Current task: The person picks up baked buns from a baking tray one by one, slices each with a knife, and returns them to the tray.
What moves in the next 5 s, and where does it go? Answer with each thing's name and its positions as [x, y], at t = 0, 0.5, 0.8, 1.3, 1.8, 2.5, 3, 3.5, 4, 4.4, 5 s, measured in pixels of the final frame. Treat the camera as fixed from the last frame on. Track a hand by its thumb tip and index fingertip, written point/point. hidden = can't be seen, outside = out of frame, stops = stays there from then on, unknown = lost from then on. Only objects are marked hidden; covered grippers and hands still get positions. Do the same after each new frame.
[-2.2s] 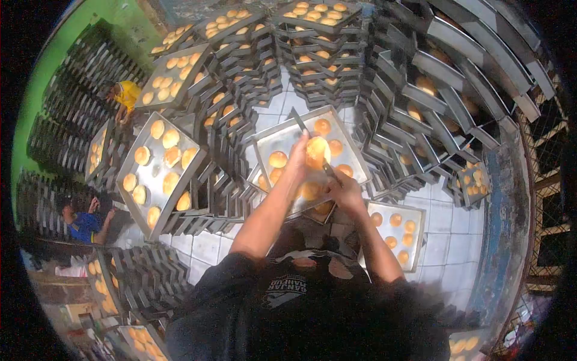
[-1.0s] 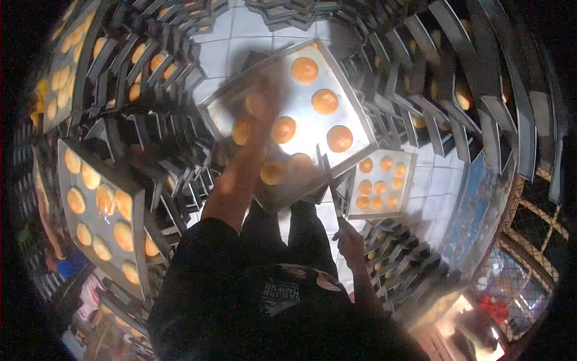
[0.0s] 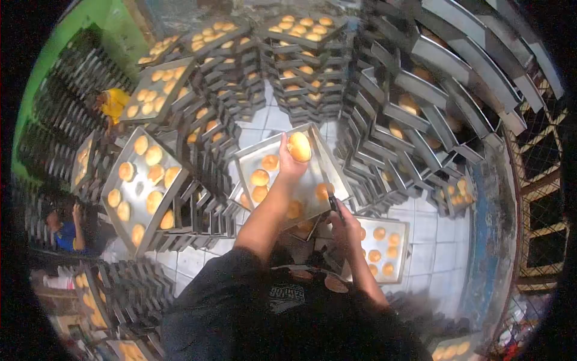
long knife with black handle: [328, 188] [329, 174] [322, 184] [320, 188] [315, 182] [313, 203] [340, 249] [334, 184] [318, 192] [317, 199] [316, 190]
round golden bun: [299, 146] [313, 158] [302, 156] [309, 172] [313, 175] [301, 168] [305, 170] stops
round golden bun: [324, 191] [324, 191] [324, 191] [324, 191] [324, 191] [324, 191] [327, 191] [306, 169] [296, 156] [294, 161] [311, 182]
left hand: [282, 134]/[297, 133] [301, 137]/[314, 142] [293, 135]/[305, 140] [308, 153]/[312, 155] [309, 155]/[315, 161] [289, 148]/[298, 153] [335, 191]/[327, 182] [295, 156]/[310, 157] [284, 142]/[299, 144] [283, 143]/[294, 145] [310, 166]/[314, 168]
right hand: [333, 216]/[334, 201] [336, 213]/[338, 197] [333, 218]/[335, 201] [329, 220]/[330, 203] [325, 210]/[326, 197] [320, 226]/[320, 221] [340, 258]/[340, 253] [341, 219]/[343, 207] [329, 228]/[333, 211] [326, 229]/[330, 213] [325, 218]/[327, 202]

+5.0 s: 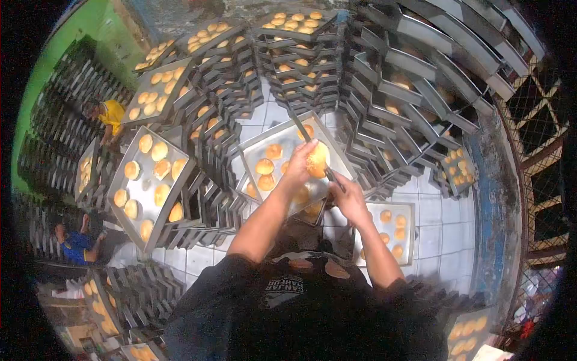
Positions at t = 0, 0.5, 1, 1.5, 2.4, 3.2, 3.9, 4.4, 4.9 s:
long knife with black handle: [322, 161] [323, 167] [326, 191] [349, 230] [311, 139] [319, 160] [320, 154] [306, 165] [298, 178]
round golden bun: [316, 159] [313, 158] [313, 165] [324, 178] stops
round golden bun: [307, 132] [307, 132] [307, 132] [305, 131] [289, 122] [290, 128] [310, 144] [289, 139] [288, 141]
left hand: [314, 140]/[318, 143] [309, 138]/[315, 143] [306, 144]/[316, 149] [303, 128]/[301, 133] [274, 107]/[288, 110] [276, 108]/[290, 112] [305, 123]/[311, 128] [276, 114]/[290, 122] [273, 118]/[284, 123]
right hand: [333, 186]/[334, 172] [338, 192]/[336, 182] [326, 199]/[326, 193] [348, 256]/[346, 258] [326, 173]/[325, 158] [334, 192]/[335, 177] [334, 182]/[332, 167] [317, 186]/[316, 176] [307, 204]/[309, 202]

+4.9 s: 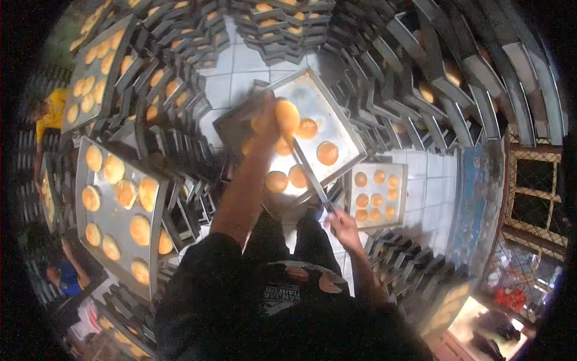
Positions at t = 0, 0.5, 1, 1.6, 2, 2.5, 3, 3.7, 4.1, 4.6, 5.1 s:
long knife with black handle: [312, 178] [346, 235] [364, 266] [376, 278] [381, 272] [392, 257] [388, 231] [388, 193] [333, 204] [312, 175] [317, 195]
round golden bun: [286, 116] [291, 104] [291, 104] [291, 104] [291, 104] hidden hidden hidden hidden hidden hidden
metal baking tray of buns: [376, 194] [376, 194] [375, 195] [381, 220] [343, 226] [286, 146] stops
round golden bun: [362, 200] [362, 200] [362, 200] [372, 226] [324, 253] [282, 182] [291, 179] [298, 182] [292, 188] [256, 187] [278, 164]
round golden bun: [361, 179] [361, 179] [361, 179] [376, 195] [304, 205] [239, 166] [246, 173] stops
round golden bun: [380, 177] [380, 177] [380, 177] [394, 201] [350, 191] [255, 128] stops
round golden bun: [376, 199] [376, 199] [376, 199] [383, 228] [348, 235] [294, 146] stops
left hand: [269, 94]/[284, 97] [338, 148]/[338, 142] [350, 206]/[348, 203] [363, 227]/[358, 223] [303, 270]/[298, 261] [281, 204]/[279, 198] [306, 190]/[305, 189] [303, 180]/[284, 171] [290, 181]/[282, 180] [231, 169]/[253, 160] [245, 135]/[269, 127]
right hand: [330, 216]/[328, 207] [340, 270]/[336, 267] [362, 285]/[358, 283] [362, 290]/[361, 290] [383, 277]/[378, 277] [391, 261]/[386, 266] [382, 253]/[379, 258] [385, 223]/[383, 225] [342, 221]/[341, 221] [329, 224]/[327, 209] [339, 242]/[341, 218]

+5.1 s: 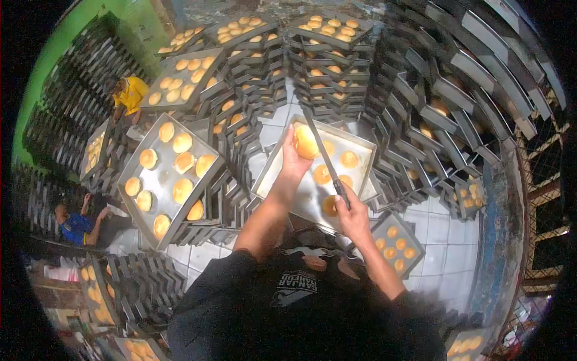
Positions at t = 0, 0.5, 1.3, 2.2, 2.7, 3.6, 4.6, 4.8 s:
long knife with black handle: [325, 158] [338, 172] [344, 183] [344, 200] [332, 196] [334, 214] [312, 175] [318, 174]
round golden bun: [306, 142] [316, 153] [324, 172] [328, 185] [334, 193] [306, 202] stops
round golden bun: [281, 187] [281, 187] [281, 187] [281, 187] [281, 187] [284, 190] [281, 154] [292, 161]
left hand: [291, 125]/[305, 125] [304, 135]/[317, 137] [318, 149]/[321, 149] [321, 161]/[323, 163] [326, 173]/[327, 173] [288, 185]/[282, 185] [259, 138]/[275, 138] [273, 141]/[286, 141]
right hand: [338, 198]/[341, 184] [353, 215]/[354, 200] [363, 221]/[361, 206] [363, 225]/[358, 214] [348, 223]/[344, 221] [350, 245]/[348, 247] [340, 213]/[338, 196] [342, 212]/[341, 194]

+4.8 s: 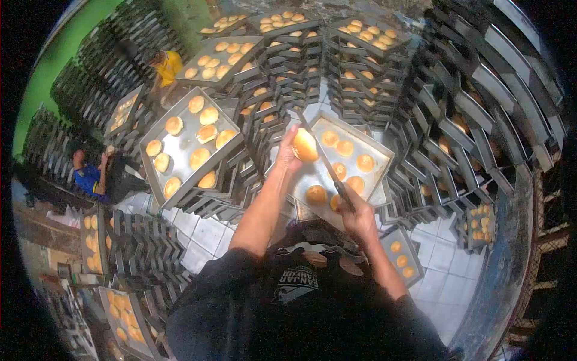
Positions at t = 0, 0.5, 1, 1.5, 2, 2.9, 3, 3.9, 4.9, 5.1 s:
long knife with black handle: [325, 160] [320, 148] [319, 163] [323, 179] [312, 194] [341, 174] [343, 161] [336, 162] [339, 151] [334, 164]
round golden bun: [305, 145] [315, 155] [308, 155] [302, 157] [293, 164] [283, 177] stops
round golden bun: [311, 152] [311, 152] [311, 152] [311, 152] [311, 152] [318, 142] [320, 140] [319, 133] [332, 154] [320, 145]
left hand: [290, 124]/[302, 126] [310, 139]/[319, 144] [305, 137]/[312, 142] [298, 138]/[304, 144] [282, 144]/[292, 150] [319, 142]/[317, 137] [323, 146]/[318, 137] [307, 118]/[318, 121] [335, 142]/[337, 132] [319, 129]/[321, 118]
right hand: [341, 201]/[344, 184] [334, 184]/[338, 169] [335, 192]/[336, 179] [340, 207]/[337, 194] [321, 212]/[323, 204] [344, 211]/[347, 203] [347, 197]/[349, 190] [341, 198]/[347, 183] [342, 184]/[344, 171] [344, 199]/[346, 186]

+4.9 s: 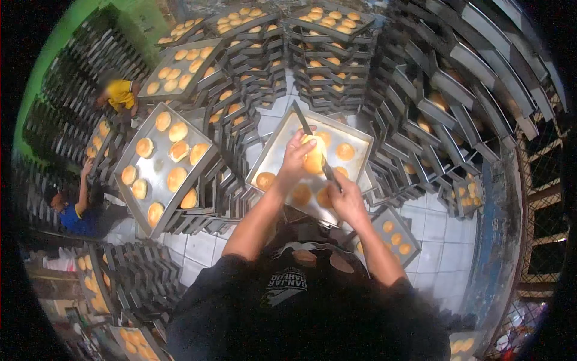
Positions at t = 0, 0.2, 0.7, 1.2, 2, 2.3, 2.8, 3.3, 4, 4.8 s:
long knife with black handle: [320, 152] [318, 166] [312, 179] [305, 183] [314, 192] [332, 204] [337, 167] [314, 163] [321, 149] [323, 178]
round golden bun: [313, 154] [298, 146] [286, 147] [283, 148] [279, 162] stops
round golden bun: [317, 165] [317, 165] [317, 165] [317, 165] [317, 165] [319, 165] [311, 149] [287, 133] [310, 148] [299, 147]
left hand: [315, 142]/[315, 130] [296, 130]/[295, 118] [276, 130]/[282, 126] [271, 137]/[281, 135] [278, 153]/[279, 153] [321, 159]/[309, 152] [305, 140]/[315, 141] [270, 120]/[285, 118] [304, 130]/[312, 130] [296, 131]/[302, 131]
right hand: [329, 185]/[329, 171] [334, 200]/[333, 186] [329, 209]/[325, 194] [313, 200]/[313, 187] [322, 220]/[322, 212] [335, 234]/[336, 226] [345, 204]/[346, 196] [330, 200]/[331, 183] [330, 188]/[331, 177] [336, 209]/[334, 197]

